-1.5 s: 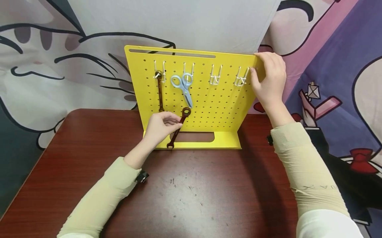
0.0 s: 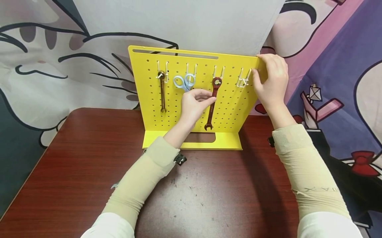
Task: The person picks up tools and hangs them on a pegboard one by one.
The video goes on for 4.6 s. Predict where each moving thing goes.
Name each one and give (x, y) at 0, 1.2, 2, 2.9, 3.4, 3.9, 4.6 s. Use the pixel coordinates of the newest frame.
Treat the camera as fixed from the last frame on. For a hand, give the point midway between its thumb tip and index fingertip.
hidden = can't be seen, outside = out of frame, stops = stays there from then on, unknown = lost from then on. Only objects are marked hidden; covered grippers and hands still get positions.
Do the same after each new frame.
dark red combination wrench: (213, 104) (213, 100) (212, 96) stops
left hand: (214, 95) (214, 92) (209, 93) (193, 115) (169, 132) (151, 145) (138, 158)

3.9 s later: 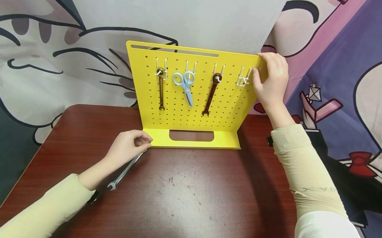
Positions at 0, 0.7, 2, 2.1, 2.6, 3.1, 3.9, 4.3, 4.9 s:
silver combination wrench: (127, 169) (127, 169) (128, 169) (128, 169) (129, 168) (131, 166) (141, 160) (160, 153) (192, 142)
left hand: (149, 143) (136, 156) (132, 163) (132, 163) (133, 163) (134, 164) (145, 158) (163, 151) (194, 141)

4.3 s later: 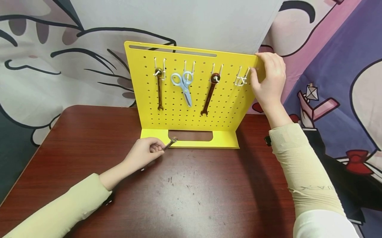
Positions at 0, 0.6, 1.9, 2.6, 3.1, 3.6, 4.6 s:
silver combination wrench: (159, 153) (191, 141) (232, 111) (236, 104) (233, 101) (233, 99) (233, 95)
left hand: (162, 151) (193, 140) (234, 107) (239, 98) (236, 95) (236, 94) unknown

